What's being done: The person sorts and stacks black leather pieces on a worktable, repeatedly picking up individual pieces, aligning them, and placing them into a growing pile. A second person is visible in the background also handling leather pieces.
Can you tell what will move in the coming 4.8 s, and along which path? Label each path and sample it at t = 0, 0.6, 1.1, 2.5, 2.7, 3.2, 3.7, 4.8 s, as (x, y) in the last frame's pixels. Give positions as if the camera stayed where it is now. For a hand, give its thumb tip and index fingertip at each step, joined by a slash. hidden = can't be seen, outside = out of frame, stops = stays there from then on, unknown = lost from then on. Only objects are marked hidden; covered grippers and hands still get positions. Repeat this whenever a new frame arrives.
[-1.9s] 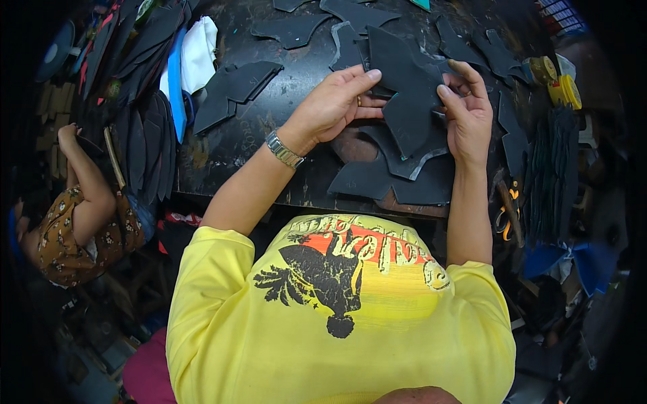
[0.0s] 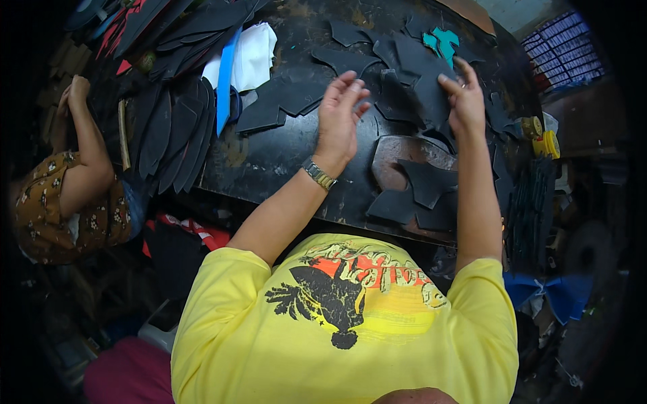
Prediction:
black leather cutout: (429, 86) (447, 58) hidden hidden hidden hidden hidden hidden
small pointed black leather piece: (427, 181) (427, 181) (427, 181) (434, 178) (434, 180) (418, 180) (393, 164) (395, 158)
long notched black leather piece: (414, 210) (414, 210) (414, 210) (414, 210) (414, 210) (414, 210) (418, 197) (442, 197)
left hand: (356, 86)/(354, 75) (382, 108)/(381, 88) (382, 108)/(384, 97) (364, 201)/(367, 170) (365, 197)/(368, 170) (369, 154)/(375, 143) (363, 153)/(361, 130) (362, 154)/(359, 130)
right hand: (435, 81)/(449, 60) (454, 55)/(471, 41) (413, 38)/(404, 17) (441, 181)/(446, 148) (448, 172)/(455, 143) (437, 171)/(443, 142) (428, 177)/(440, 142) (449, 182)/(453, 158)

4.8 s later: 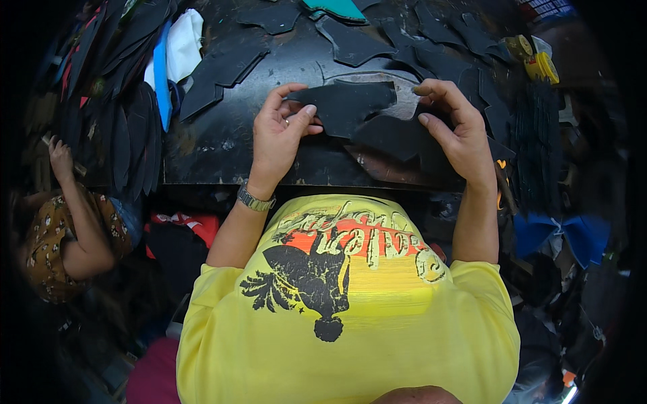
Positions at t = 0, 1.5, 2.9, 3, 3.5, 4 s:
small pointed black leather piece: (346, 105) (377, 111) (371, 118) stops
long notched black leather piece: (414, 139) (424, 146) (409, 153) (410, 152) (411, 150) (414, 146)
left hand: (312, 109)/(304, 85) (362, 130)/(369, 105) (352, 151)/(363, 130) (352, 152)/(363, 131) stops
right hand: (423, 120)/(420, 91) (425, 128)/(421, 113) (408, 132)/(409, 115) (413, 129)/(413, 113) (415, 131)/(413, 113) (420, 128)/(420, 108)

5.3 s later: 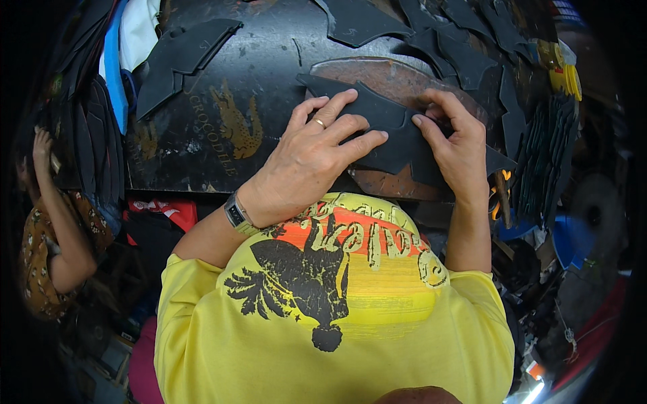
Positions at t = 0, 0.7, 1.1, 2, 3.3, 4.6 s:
small pointed black leather piece: (368, 107) (368, 104) (365, 98) (362, 101) (361, 103) (356, 102)
long notched black leather piece: (412, 147) (413, 149) (409, 141) (397, 135) (390, 132) (419, 141)
left hand: (348, 152)/(379, 135) (346, 143)/(383, 128) (348, 140)/(374, 114) (329, 132)/(337, 116) (328, 95)/(343, 76) (329, 122)/(323, 88)
right hand: (418, 119)/(424, 94) (425, 109)/(426, 87) (392, 159)/(398, 123) (399, 157)/(390, 135) (400, 163)/(395, 139) (494, 167)/(511, 143)

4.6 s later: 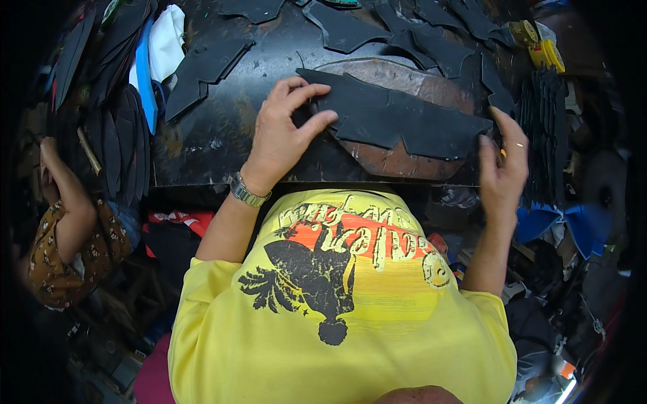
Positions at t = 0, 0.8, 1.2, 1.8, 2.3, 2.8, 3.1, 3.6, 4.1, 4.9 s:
small pointed black leather piece: (354, 101) (347, 108) (347, 108) (347, 108) (347, 108) (347, 108) (347, 108) (347, 108) (229, 94) (334, 109)
long notched black leather piece: (409, 121) (406, 127) (406, 127) (406, 127) (406, 127) (406, 127) (406, 127) (406, 127) (338, 93) (423, 159)
wooden-handled hammer: hidden (526, 116) (423, 124) (390, 145) (508, 174) (453, 140) (449, 126) (371, 150) (443, 125) (453, 131)
left hand: (332, 118)/(324, 90) (309, 99)/(311, 88) (311, 100)/(313, 89) (316, 104)/(317, 93) (321, 114)/(316, 85) (319, 117)/(314, 90) (317, 115)/(313, 87) (313, 109)/(311, 86) (165, 106)/(151, 99) (295, 113)/(289, 41)
right hand: (487, 141)/(496, 113) (514, 127)/(519, 109) (424, 128)/(428, 104) (379, 157)/(378, 119) (486, 175)/(486, 159) (443, 154)/(451, 131) (438, 135)/(444, 115) (361, 160)/(364, 125) (432, 131)/(445, 109) (420, 154)/(427, 136)

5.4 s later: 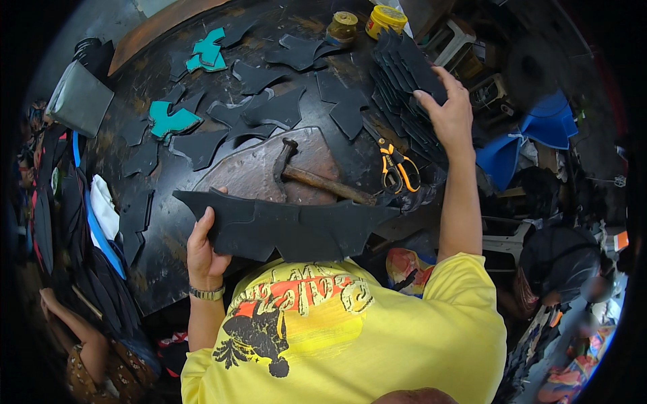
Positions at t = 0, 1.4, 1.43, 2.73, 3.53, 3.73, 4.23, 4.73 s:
small pointed black leather piece: (231, 214) (249, 246) (249, 247) (234, 250) (240, 252) hidden hidden hidden
long notched black leather piece: (283, 228) (287, 260) (286, 260) (281, 259) (284, 259) (280, 244) (325, 217) (433, 90)
joined black leather shoe upper: (420, 76) (284, 233) (283, 234) (279, 240) (273, 240) (273, 239) (322, 209) (433, 82)
left hand: (205, 208)/(221, 189) (203, 203)/(243, 193) (202, 203)/(243, 194) (203, 204)/(233, 190) (210, 213)/(228, 189) (217, 212)/(227, 197) (234, 191)/(251, 168) (212, 216)/(218, 200)
right hand: (417, 94)/(436, 67) (309, 196)/(289, 176) (309, 197)/(289, 177) (292, 209)/(276, 191) (302, 211)/(294, 198) (298, 221)/(285, 196) (332, 223)/(308, 178) (429, 93)/(444, 50)

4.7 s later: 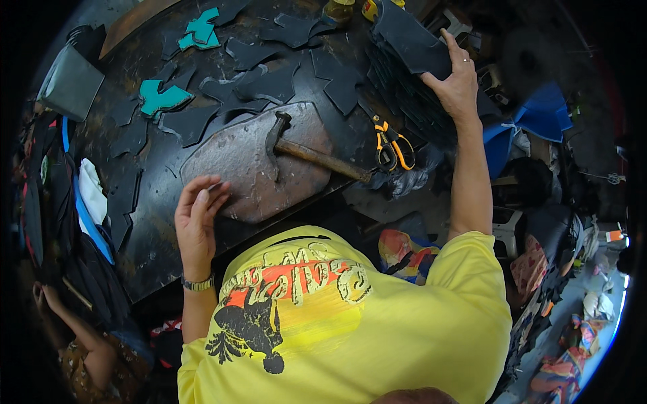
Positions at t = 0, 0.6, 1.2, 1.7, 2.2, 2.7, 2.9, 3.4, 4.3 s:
long notched black leather piece: (430, 69) (431, 54) (414, 66) (414, 58) stops
joined black leather shoe upper: (430, 61) (433, 49) (415, 59) (415, 54) stops
teal-backed black leather piece: (200, 30) (200, 30) (200, 30) (200, 30) (200, 30) (202, 28) (206, 24) (226, 5) (250, 218)
curved black leather cutout: (172, 44) (172, 44) (172, 44) (172, 44) (172, 44) (172, 44) (180, 42) (171, 62) (199, 38)
left hand: (201, 193)/(207, 177) (194, 205)/(194, 196) (201, 202)/(201, 193) (210, 201)/(209, 192) (165, 152)/(166, 141) (175, 50)/(165, 48) (188, 45)/(171, 43) (169, 47)/(162, 45) (174, 40)/(166, 33)
right hand: (424, 73)/(441, 32) (430, 61)/(451, 31) (421, 62)/(434, 42) (427, 54)/(440, 39) (269, 43)/(269, 23) (205, 47)/(200, 23) (211, 43)/(203, 30) (237, 7)/(236, 13) (234, 24)/(238, 5)

